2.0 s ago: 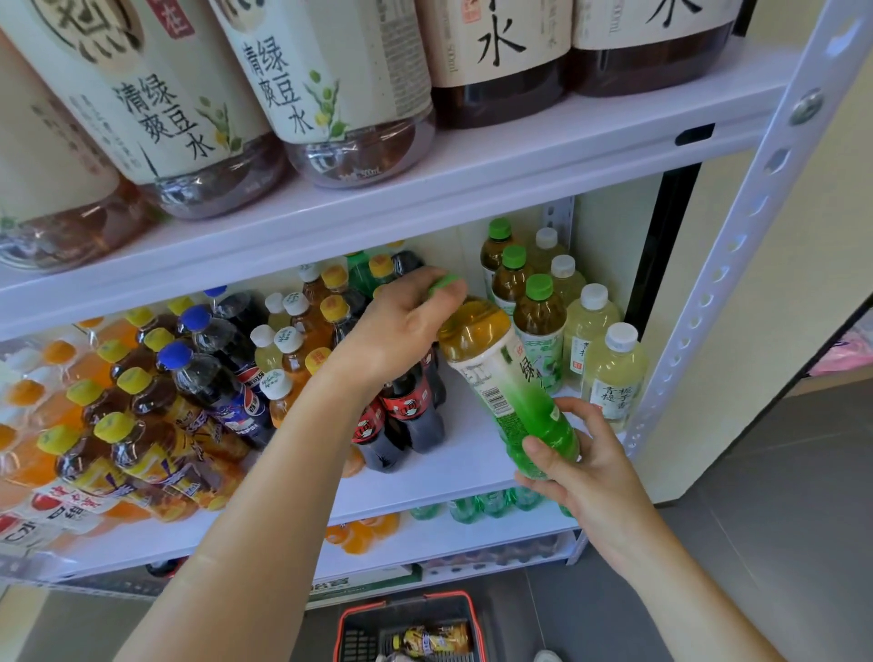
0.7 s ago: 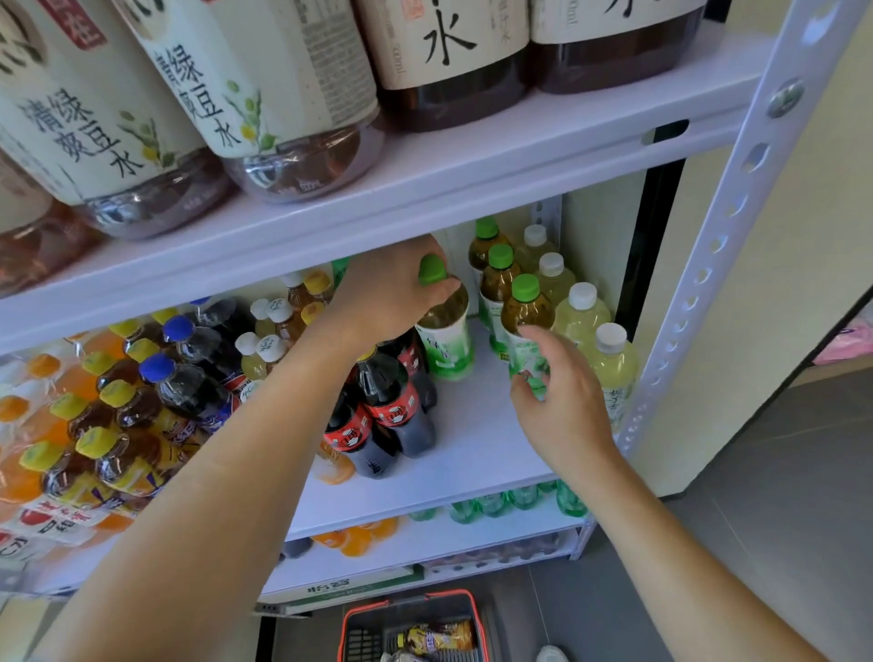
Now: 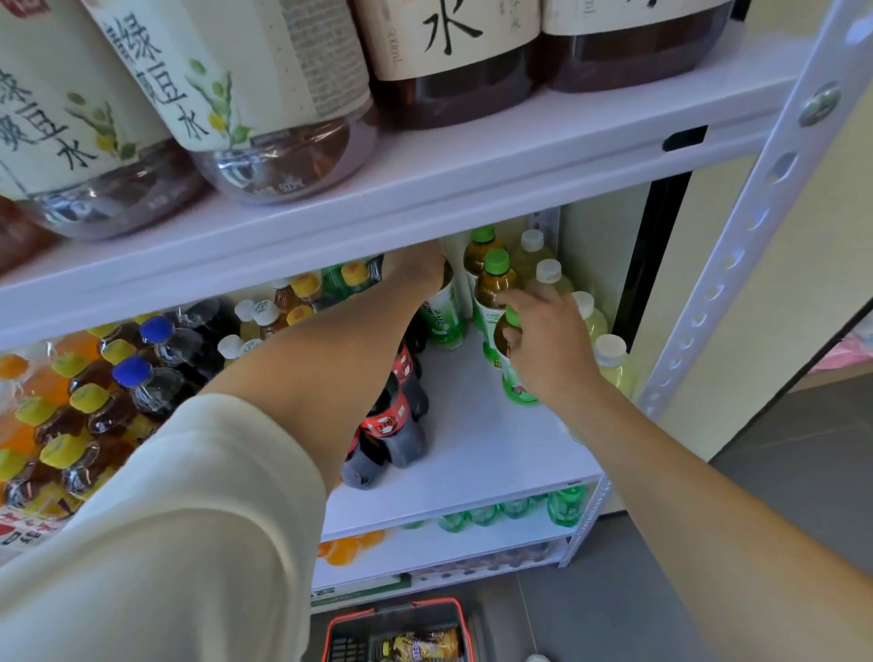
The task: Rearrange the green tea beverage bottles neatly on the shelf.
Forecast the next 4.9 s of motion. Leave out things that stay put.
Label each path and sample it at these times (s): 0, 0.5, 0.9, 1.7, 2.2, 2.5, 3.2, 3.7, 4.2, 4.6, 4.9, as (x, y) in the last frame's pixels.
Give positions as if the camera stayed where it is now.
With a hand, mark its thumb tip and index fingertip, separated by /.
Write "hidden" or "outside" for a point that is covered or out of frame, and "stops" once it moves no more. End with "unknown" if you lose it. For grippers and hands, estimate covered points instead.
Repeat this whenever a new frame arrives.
green tea bottle with green cap: (441, 303) (412, 289) stops
green tea bottle with green cap: (516, 355) (492, 392) (487, 466) (465, 450) (452, 444) (441, 441) (432, 443) (454, 452) (438, 414) (446, 346) (437, 336)
green tea bottle with green cap: (495, 293) (495, 293) (495, 293) (495, 293) (495, 293) (495, 293) (495, 293) (495, 293) (495, 293) (499, 310) (494, 315)
left hand: (427, 250)/(426, 248) (496, 315)/(508, 301) (532, 458)/(507, 396) (491, 408)/(435, 346) (447, 391)/(438, 352) (420, 364)/(439, 342) (387, 364)/(413, 323) (387, 313)/(396, 336) (445, 360)/(427, 340) (441, 319)/(437, 296) (415, 289)/(421, 287)
right hand: (515, 334)/(500, 295) (517, 331)/(508, 273) (541, 338)/(527, 292) (497, 500)/(485, 459) (534, 472)/(450, 507) (516, 513)/(473, 471) (537, 514)/(465, 474) (486, 563)/(528, 460) (501, 475)/(511, 413) (503, 329)/(507, 275) (487, 290)/(483, 243)

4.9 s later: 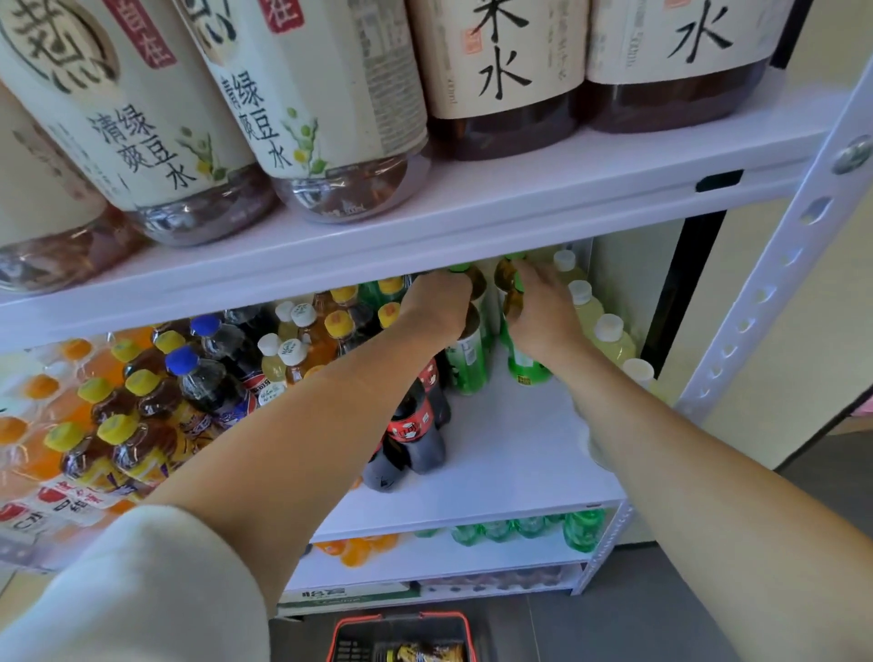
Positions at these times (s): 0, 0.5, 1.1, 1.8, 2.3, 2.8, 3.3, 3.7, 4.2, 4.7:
green tea bottle with green cap: (465, 348) (467, 356) (445, 309) stops
green tea bottle with green cap: (522, 332) (513, 365) (463, 514) (468, 490) (479, 493) (475, 453) (468, 434) (464, 394) stops
green tea bottle with green cap: (507, 276) (507, 276) (507, 276) (507, 276) (507, 276) (507, 276) (507, 276) (507, 276) (508, 302) (504, 321)
left hand: (446, 301)/(452, 300) (468, 326)/(481, 292) (530, 459)/(533, 416) (445, 377)/(463, 352) (472, 365)/(479, 347) (427, 319)/(438, 309) (476, 334)/(468, 331) (480, 363)/(453, 343) (445, 344)/(444, 323) (456, 337)/(473, 300)
right hand: (516, 307)/(515, 261) (525, 325)/(513, 293) (528, 359)/(521, 301) (516, 510)/(505, 421) (553, 486)/(486, 460) (564, 464)/(484, 489) (543, 463)/(508, 469) (538, 381)/(539, 344) (506, 275)/(510, 253) (517, 293)/(516, 272)

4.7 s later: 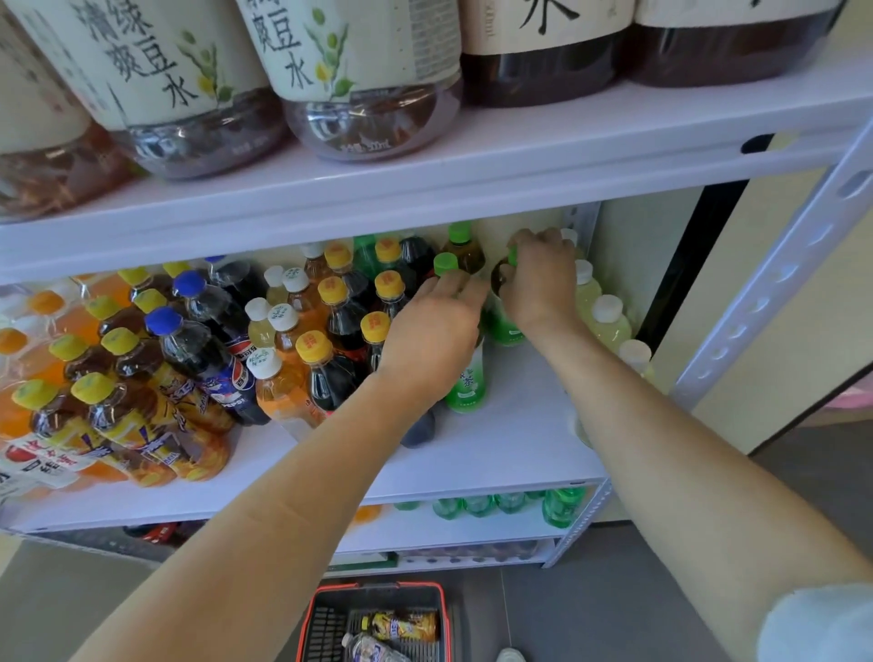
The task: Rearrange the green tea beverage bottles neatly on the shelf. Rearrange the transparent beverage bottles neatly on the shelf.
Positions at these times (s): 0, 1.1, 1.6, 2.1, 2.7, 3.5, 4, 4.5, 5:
green tea bottle with green cap: (465, 366) hidden hidden (463, 330) (463, 330) (463, 330) (463, 330) (463, 330) hidden
green tea bottle with green cap: (507, 293) (426, 507) (428, 479) (362, 548) (410, 477) (455, 442) (456, 406) (468, 406) (468, 406)
clear pale yellow drink bottle with white cap: (632, 371) (632, 371) (632, 371) (632, 371) (632, 371) (632, 371) (632, 371) (629, 399) (601, 416)
left hand: (456, 309)/(475, 272) (458, 389)/(490, 300) (468, 336)/(451, 305) (383, 373)/(405, 295) (430, 311)/(418, 341) (463, 380)/(462, 341) (451, 366)/(446, 340) (626, 375)/(634, 354) (557, 290)/(538, 318)
right hand: (518, 269)/(518, 247) (514, 456)/(437, 459) (435, 514)/(484, 440) (508, 471)/(419, 477) (430, 521)/(494, 455) (445, 469)/(483, 418) (500, 454)/(503, 419) (583, 450)/(604, 409) (595, 461)/(590, 418)

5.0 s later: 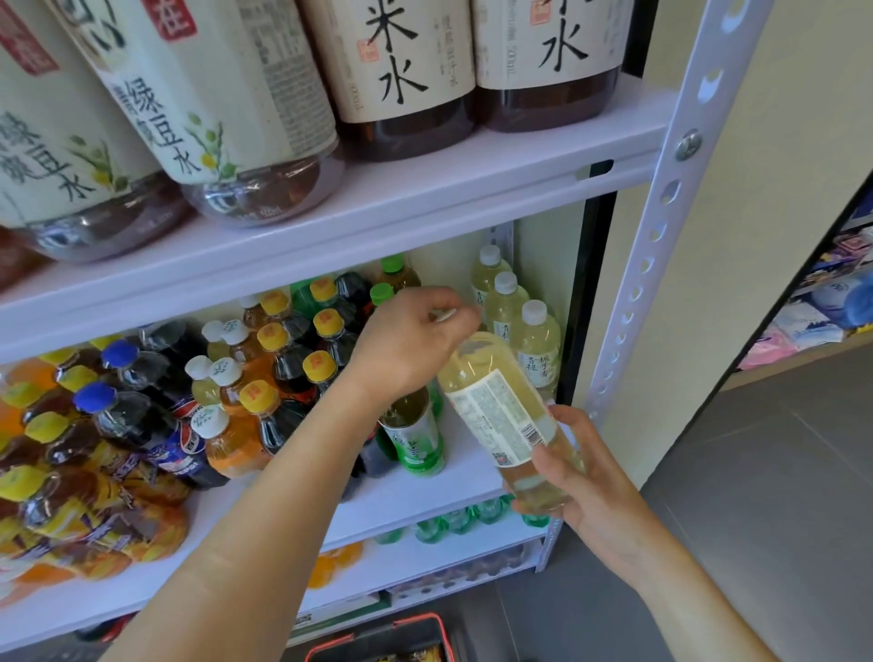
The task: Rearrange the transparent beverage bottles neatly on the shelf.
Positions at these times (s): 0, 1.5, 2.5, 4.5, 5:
clear pale yellow drink bottle with white cap: (502, 412) (455, 404) (461, 399) hidden (440, 281)
clear pale yellow drink bottle with white cap: (537, 351) (537, 351) (537, 351) (514, 371) (481, 360)
left hand: (476, 305)/(466, 333) (388, 294)/(372, 357) (417, 301)/(395, 335) unknown
right hand: (531, 453)/(528, 415) (520, 429)/(492, 397) (545, 413)/(499, 408) (514, 346)/(528, 324) (519, 307)/(510, 278)

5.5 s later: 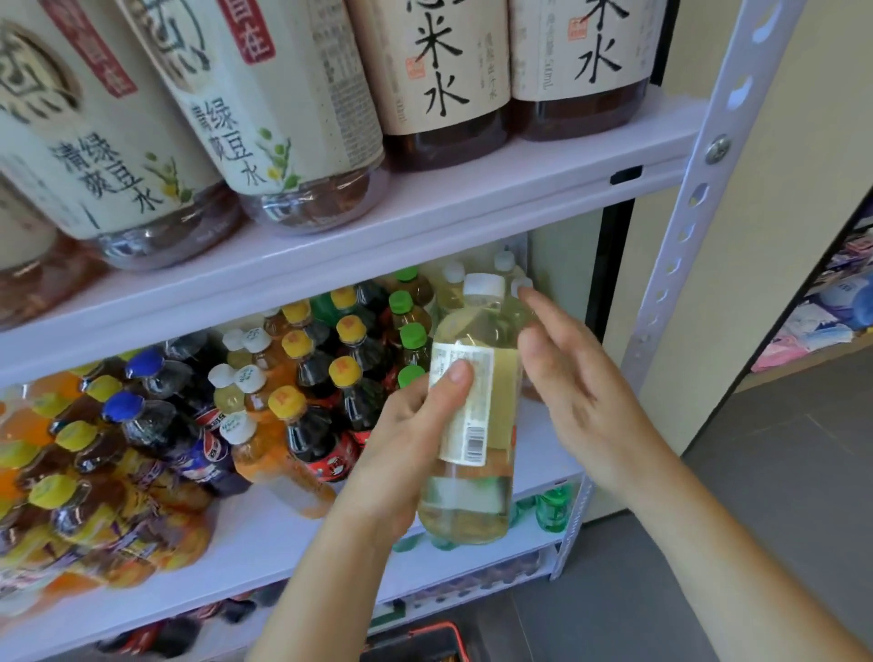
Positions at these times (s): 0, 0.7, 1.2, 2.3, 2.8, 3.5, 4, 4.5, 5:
clear pale yellow drink bottle with white cap: (472, 410) (506, 418) (486, 406) (510, 408) (487, 380) (485, 356) (465, 337) (465, 341) (457, 322)
clear pale yellow drink bottle with white cap: (520, 300) (520, 300) (520, 300) (520, 300) (520, 300) (520, 300) (536, 307) (517, 319) (540, 344)
left hand: (471, 366)/(496, 386) (478, 345)/(485, 326) (451, 306)/(462, 323) (499, 359)/(491, 343) (479, 310)/(438, 333) (483, 291)/(453, 303) (469, 310)/(452, 298) (467, 305)/(444, 301) (518, 338)/(505, 314)
right hand: (527, 328)/(506, 284) (536, 400)/(467, 419) (506, 451)/(499, 398) (556, 407)/(508, 436) (526, 405)/(506, 418) (529, 382)/(513, 405) (500, 330)/(534, 300) (485, 340)/(526, 313) (488, 377)/(530, 325)

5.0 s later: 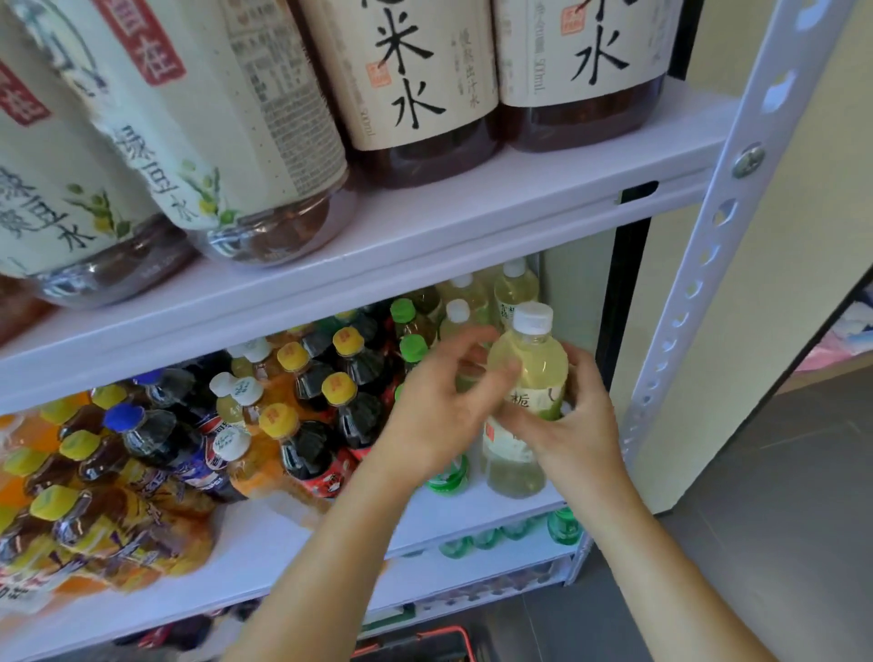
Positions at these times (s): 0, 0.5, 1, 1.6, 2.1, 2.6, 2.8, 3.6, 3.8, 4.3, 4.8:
clear pale yellow drink bottle with white cap: (522, 400) (441, 496) (418, 508) (395, 514) (444, 489) (439, 491) (440, 494) (500, 469) (493, 410) (481, 384) (487, 383)
left hand: (517, 362)/(506, 332) (467, 451)/(437, 391) (365, 427)/(403, 373) (362, 406)/(385, 394) (373, 390)/(399, 367) (432, 429)/(401, 379) (421, 456)/(403, 359) (489, 418)/(474, 404) (503, 372)/(489, 354) (480, 350)/(469, 340) (532, 292)/(532, 287)
right hand: (485, 402)/(533, 345) (475, 531)/(493, 411) (529, 559)/(491, 496) (459, 617)/(490, 471) (485, 591)/(500, 482) (498, 578)/(523, 449) (544, 520)/(464, 508) (498, 530)/(519, 449) (527, 478)/(540, 412) (488, 409)/(488, 368) (525, 407)/(534, 372)

